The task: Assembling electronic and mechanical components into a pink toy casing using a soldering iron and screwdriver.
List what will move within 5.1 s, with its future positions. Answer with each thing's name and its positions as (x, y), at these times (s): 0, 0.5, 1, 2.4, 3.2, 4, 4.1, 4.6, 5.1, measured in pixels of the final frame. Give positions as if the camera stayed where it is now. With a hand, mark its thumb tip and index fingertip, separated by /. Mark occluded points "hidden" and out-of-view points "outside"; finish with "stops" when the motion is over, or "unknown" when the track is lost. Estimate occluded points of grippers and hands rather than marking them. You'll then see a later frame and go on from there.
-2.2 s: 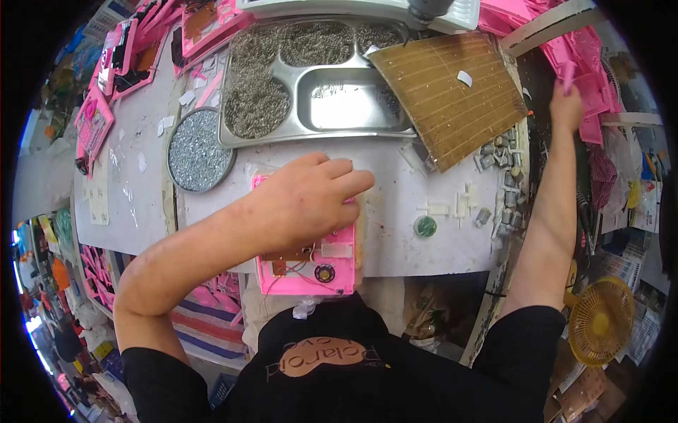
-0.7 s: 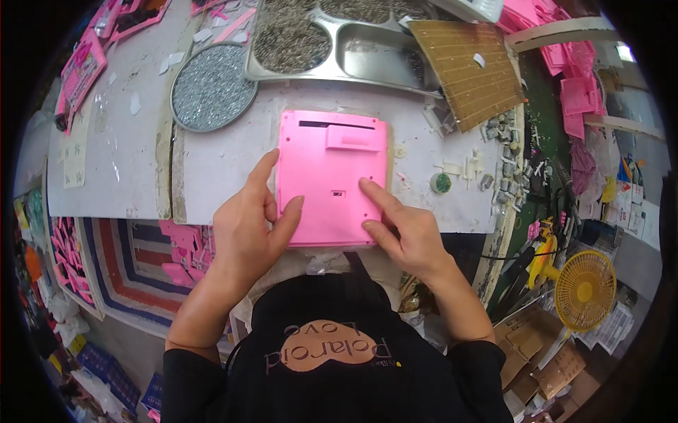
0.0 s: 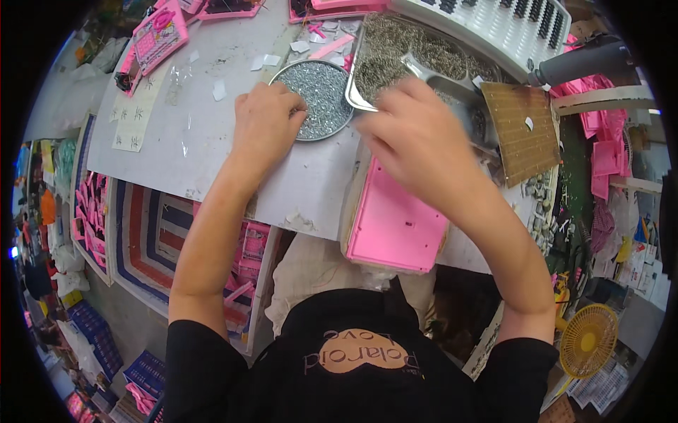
pink toy casing with circuit board: (397, 220) (397, 220) (397, 211) (396, 210) (404, 206) stops
pink back cover: (397, 217) (397, 217) (399, 208) (396, 208) (401, 202) (411, 206) stops
grey electric screwdriver: (583, 61) (583, 61) (583, 61) (583, 61) (583, 61) (584, 105) (584, 112) (578, 154) (577, 280)
left hand: (303, 114)/(298, 112) (350, 142)/(335, 143) (377, 171)/(360, 166) (307, 112)/(296, 117) (411, 251)/(418, 241) (296, 101)/(293, 89) (299, 98)/(295, 90) (337, 136)/(337, 131) (415, 249)/(419, 241)
right hand: (373, 143)/(370, 128) (331, 86)/(335, 82) (452, 172)/(454, 168) (431, 221)/(431, 206) (443, 225)/(444, 208) (564, 120)/(574, 95) (569, 56)/(569, 35) (550, 157)/(542, 104) (539, 307)/(553, 260)

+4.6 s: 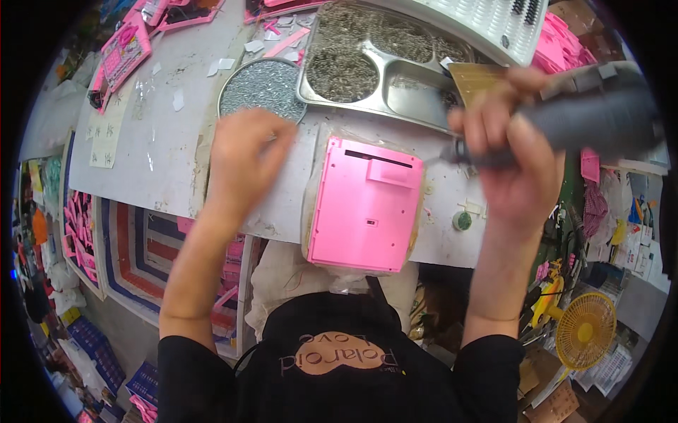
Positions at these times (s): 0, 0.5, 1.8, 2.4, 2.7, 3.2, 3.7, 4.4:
pink toy casing with circuit board: (366, 206) (366, 206) (369, 206) (370, 202) (371, 201) (370, 198) (371, 196) (352, 192)
pink back cover: (367, 204) (367, 204) (370, 205) (370, 199) (370, 196) (369, 192) (369, 189) (345, 187)
grey electric screwdriver: (561, 125) (560, 288) (480, 352) (547, 283) (515, 281) (556, 174) (559, 157) (508, 229)
left hand: (290, 134)/(288, 129) (380, 249)/(382, 240) (361, 240)/(359, 231) (364, 242)/(362, 230) (364, 246)/(367, 230) (363, 248)/(368, 232) (368, 244)/(366, 233) (344, 234)/(334, 226)
right hand: (525, 133)/(509, 68) (512, 328)/(532, 268) (399, 322)/(419, 309) (432, 265)/(455, 256) (410, 250)/(430, 238) (471, 158)/(484, 149) (475, 157)/(478, 120) (388, 286)/(384, 230)

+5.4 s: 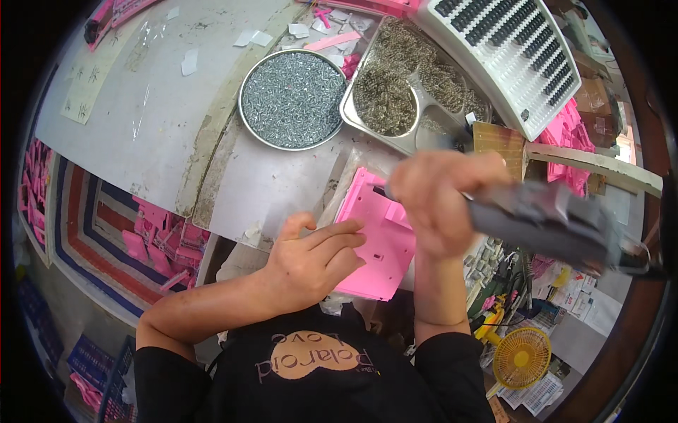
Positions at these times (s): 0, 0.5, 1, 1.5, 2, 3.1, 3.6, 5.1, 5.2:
pink toy casing with circuit board: (375, 238) (373, 240) (367, 238) (367, 238) (367, 238) (376, 238) (385, 242) (122, 222) (166, 256)
pink back cover: (376, 236) (374, 239) (368, 237) (368, 237) (368, 237) (378, 239) (393, 245) (122, 223) (166, 256)
grey electric screwdriver: (524, 217) (537, 262) (511, 305) (474, 318) (472, 329) (404, 384) (521, 303) (548, 280) (542, 235)
left hand: (356, 259)/(346, 258) (352, 247)/(348, 240) (340, 255)/(347, 244) (299, 97)/(285, 98) (323, 242)/(320, 238) (321, 275)/(348, 256) (359, 264)/(389, 250) (117, 231)/(115, 230) (155, 256)/(153, 259)
right hand: (424, 195)/(445, 183) (463, 284)/(475, 237) (454, 347)/(458, 299) (361, 318)/(380, 289) (357, 331)/(379, 304) (320, 346)/(336, 336) (494, 286)/(503, 272) (529, 284)/(541, 255) (517, 243)/(532, 209)

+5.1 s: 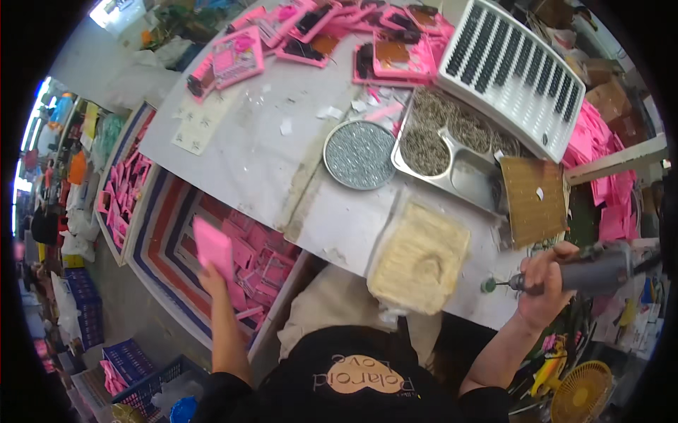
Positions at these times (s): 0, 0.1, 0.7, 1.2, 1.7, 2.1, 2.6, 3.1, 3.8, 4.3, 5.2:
pink toy casing with circuit board: (214, 247) (245, 292) hidden hidden hidden hidden hidden hidden hidden hidden hidden
pink back cover: (214, 247) (245, 292) hidden hidden hidden hidden hidden hidden hidden hidden hidden
grey electric screwdriver: (581, 273) (566, 233) (584, 200) (555, 107) stops
pink toy casing with circuit board: (403, 57) (403, 57) (400, 54) (428, 114) (427, 262) (429, 253) (426, 250) (420, 250) stops
left hand: (206, 255)/(204, 255) (234, 291)/(231, 294) (382, 76)/(379, 64) (378, 159)/(381, 149) (369, 302)/(383, 298) (383, 302)/(401, 289) (364, 325)/(386, 312) (354, 334)/(356, 325) (369, 297)/(373, 290) (365, 299)/(367, 291) (363, 294)/(369, 286)
right hand: (551, 270)/(559, 244) (531, 235)/(542, 206) (546, 216)/(570, 180) (487, 228)/(469, 209) (446, 267)/(459, 247) (457, 262)/(460, 253) (403, 312)/(409, 284) (372, 298)/(382, 285) (513, 99)/(515, 98) (564, 121)/(565, 116) (422, 294)/(429, 285)

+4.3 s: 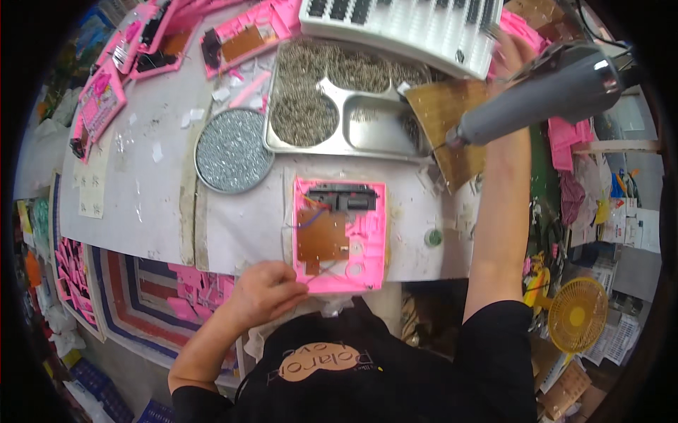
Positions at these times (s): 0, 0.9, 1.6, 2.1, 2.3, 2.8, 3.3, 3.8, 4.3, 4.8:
white plastic plunger: hidden hidden (469, 217) (490, 234) (456, 239) (393, 272) (409, 296) (414, 275) (384, 251) (371, 251)
small metal spring: hidden hidden hidden hidden (365, 180) (360, 261) (382, 300) (389, 276) hidden hidden
left hand: (303, 298)/(302, 290) (301, 293)/(302, 285) (359, 129)/(353, 124) (392, 109)/(392, 101) (384, 152)/(385, 152) (340, 258)/(355, 257) (378, 247)/(381, 234) (372, 246)/(363, 243) (346, 236)/(345, 230) (350, 235)/(347, 231)
right hand: (497, 38)/(497, 32) (364, 275)/(366, 267) (464, 223)/(470, 208) (477, 236)/(481, 225) (446, 251)/(457, 229) (396, 284)/(402, 268) (410, 305)/(415, 288) (414, 282)/(421, 265) (394, 259)/(394, 248) (388, 262)/(384, 250)

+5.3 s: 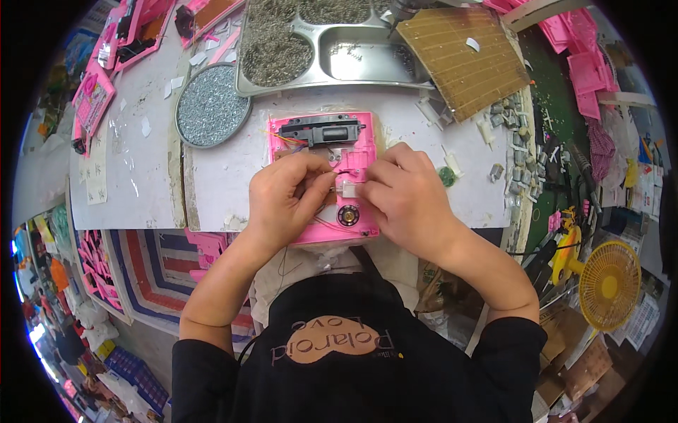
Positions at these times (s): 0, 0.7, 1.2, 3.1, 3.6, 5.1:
pink toy casing with circuit board: (323, 178) (324, 174) (340, 188) stops
grey plastic button piece: hidden hidden (529, 118) (474, 213) (481, 213) (477, 221)
left hand: (330, 176)/(325, 171) (312, 174)/(311, 172) (341, 177)/(338, 156) (525, 81)/(525, 79) (520, 81)/(516, 78) (426, 37)/(431, 34)
right hand: (369, 203)/(361, 190) (395, 194)/(391, 168) (527, 123)/(533, 115) (468, 231)/(474, 198) (477, 228)/(481, 199) (474, 235)/(475, 206)

